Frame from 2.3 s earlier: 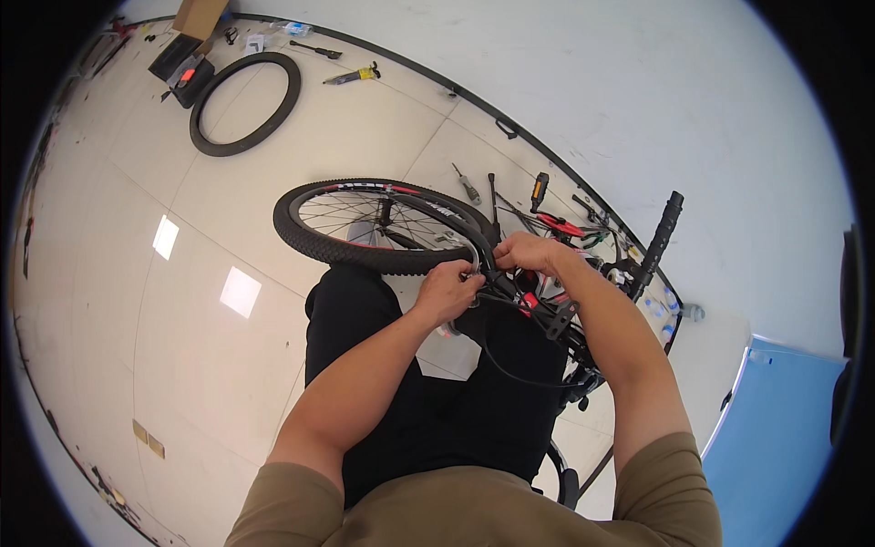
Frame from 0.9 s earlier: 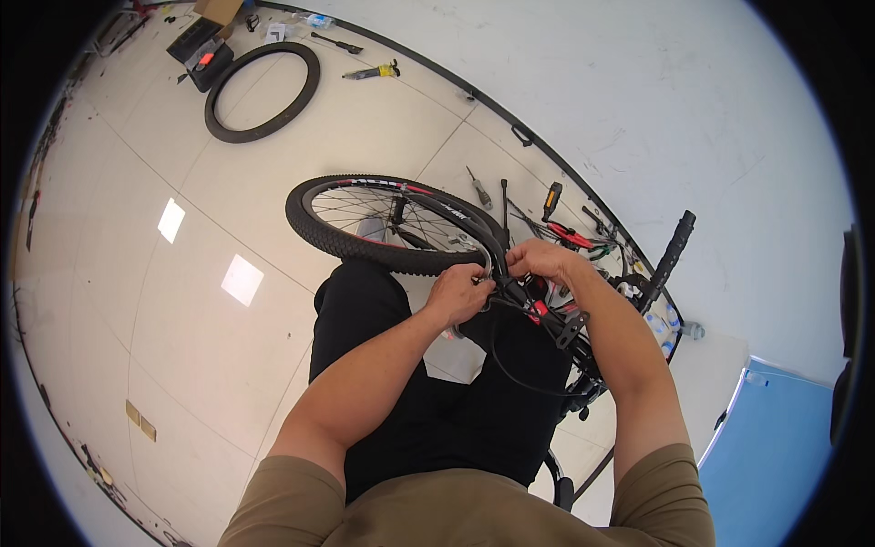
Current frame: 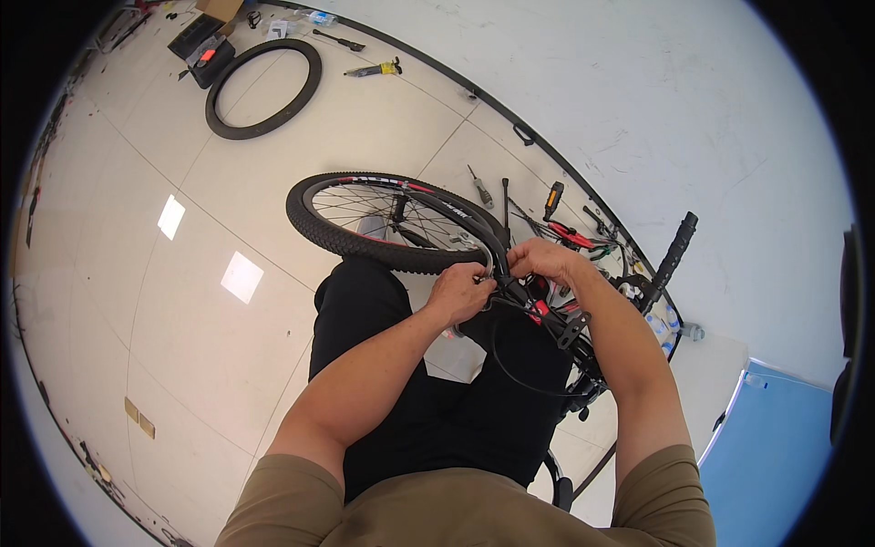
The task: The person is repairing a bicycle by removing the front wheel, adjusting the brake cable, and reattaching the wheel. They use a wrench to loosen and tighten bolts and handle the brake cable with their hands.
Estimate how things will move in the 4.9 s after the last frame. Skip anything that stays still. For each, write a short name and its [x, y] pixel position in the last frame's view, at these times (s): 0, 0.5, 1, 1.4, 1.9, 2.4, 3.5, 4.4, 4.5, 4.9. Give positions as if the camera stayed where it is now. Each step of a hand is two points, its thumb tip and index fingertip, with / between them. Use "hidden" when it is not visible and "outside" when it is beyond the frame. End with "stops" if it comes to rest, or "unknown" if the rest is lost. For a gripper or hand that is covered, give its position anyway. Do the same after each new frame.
small silver nut and washer: hidden hidden hidden hidden hidden hidden hidden [462, 337] [440, 360] [422, 337]
left hand: [491, 284]/[485, 279] [492, 284]/[485, 280] [492, 284]/[485, 279] [492, 284]/[486, 280] [492, 284]/[485, 281] [491, 284]/[485, 281] [490, 284]/[483, 282] [437, 274]/[436, 261] [424, 292]/[425, 277] [423, 354]/[431, 340]
right hand: [514, 276]/[504, 273] [511, 273]/[509, 277] [511, 272]/[509, 275] [511, 274]/[508, 275] [513, 274]/[507, 271] [511, 273]/[506, 279] [508, 269]/[505, 272] [474, 330]/[456, 325] [446, 354]/[432, 349] [423, 337]/[416, 332]

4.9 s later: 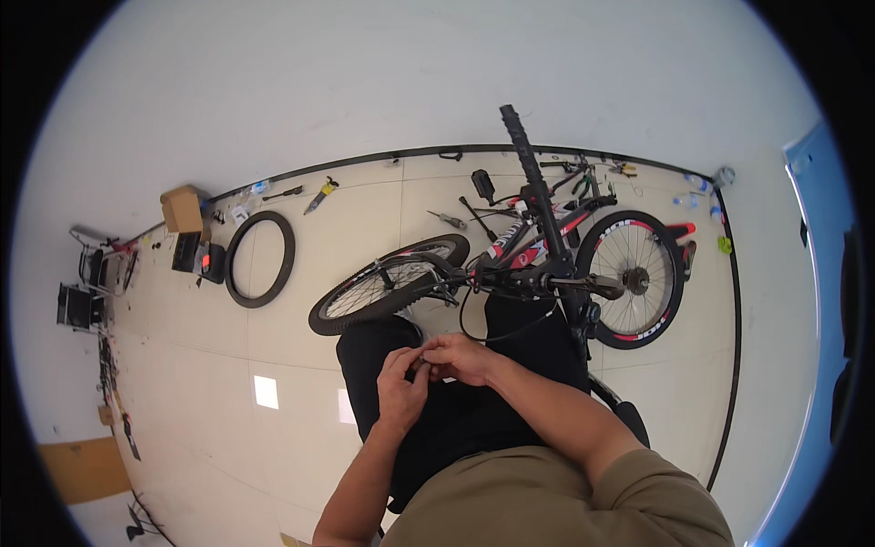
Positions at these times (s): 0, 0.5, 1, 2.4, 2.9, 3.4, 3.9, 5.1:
small silver nut and washer: [421, 354] [420, 360] [394, 365] [423, 348] [422, 353] [423, 349] [425, 350] hidden
left hand: [426, 365]/[422, 352] [421, 365]/[418, 357] [396, 371]/[394, 359] [426, 354]/[421, 349] [427, 354]/[421, 346] [426, 354]/[422, 346] [426, 353]/[423, 346] [427, 357]/[428, 350]

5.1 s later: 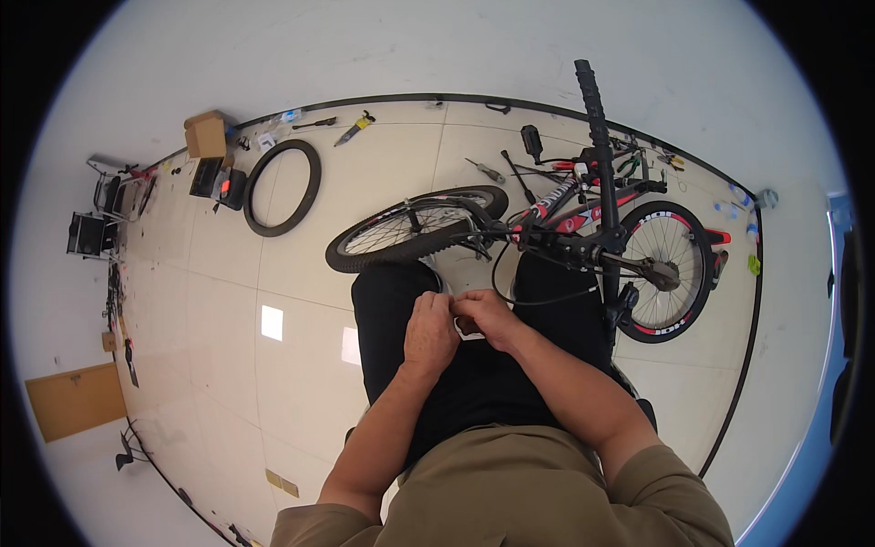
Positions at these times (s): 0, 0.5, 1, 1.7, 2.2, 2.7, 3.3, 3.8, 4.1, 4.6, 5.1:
right hand: [453, 302]/[450, 310] [461, 292]/[451, 300] [467, 288]/[462, 298] [463, 289]/[461, 293] stops

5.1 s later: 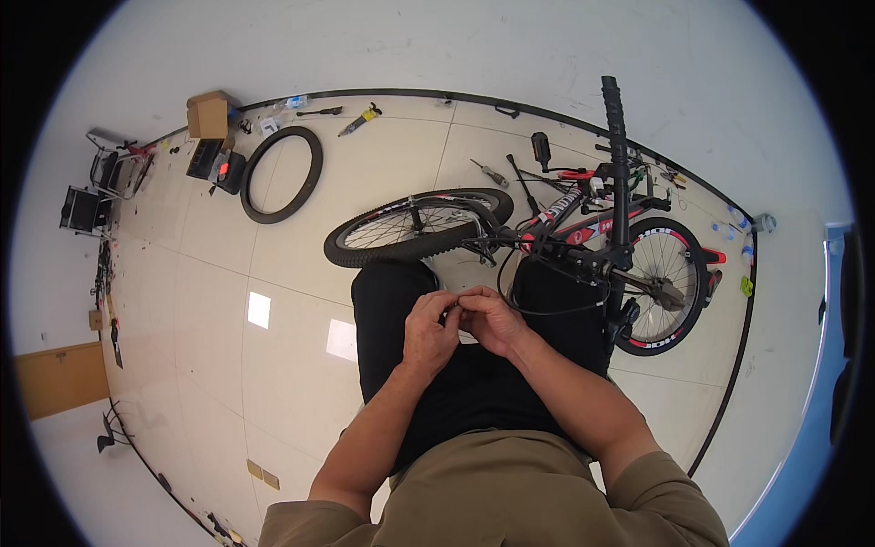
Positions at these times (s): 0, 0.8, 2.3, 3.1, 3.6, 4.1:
left hand: [458, 307]/[458, 300] [459, 309]/[458, 300] [448, 257]/[451, 259] [439, 234]/[448, 239] [440, 229]/[447, 231] [435, 221]/[439, 223]
right hand: [464, 299]/[464, 296] [463, 306]/[451, 308] [509, 364]/[496, 368] [614, 280]/[625, 265] [613, 274]/[618, 269] [622, 278]/[629, 272]

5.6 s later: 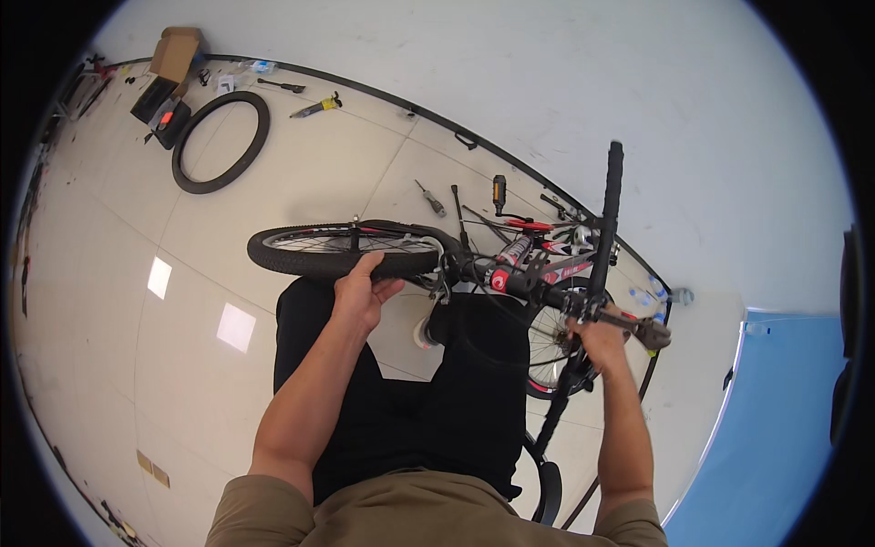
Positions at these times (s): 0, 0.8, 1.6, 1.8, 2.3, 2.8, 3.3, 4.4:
black and red bicycle: [509, 278] [507, 183] [510, 179] [502, 175] [499, 179] [500, 174] [505, 175] [523, 184]
left hand: [378, 250]/[384, 254] [385, 196]/[375, 169] [387, 183]/[376, 166] [384, 183]/[372, 164] [383, 190]/[370, 170] [375, 187]/[361, 167] [377, 197]/[363, 177] [380, 186]/[364, 166]
right hand: [572, 323]/[577, 318] [579, 189]/[582, 192] [637, 173]/[635, 177] [563, 263]/[554, 270] [521, 186]/[499, 186] [515, 175]/[501, 179] [523, 177]/[507, 181] [536, 178]/[528, 180]

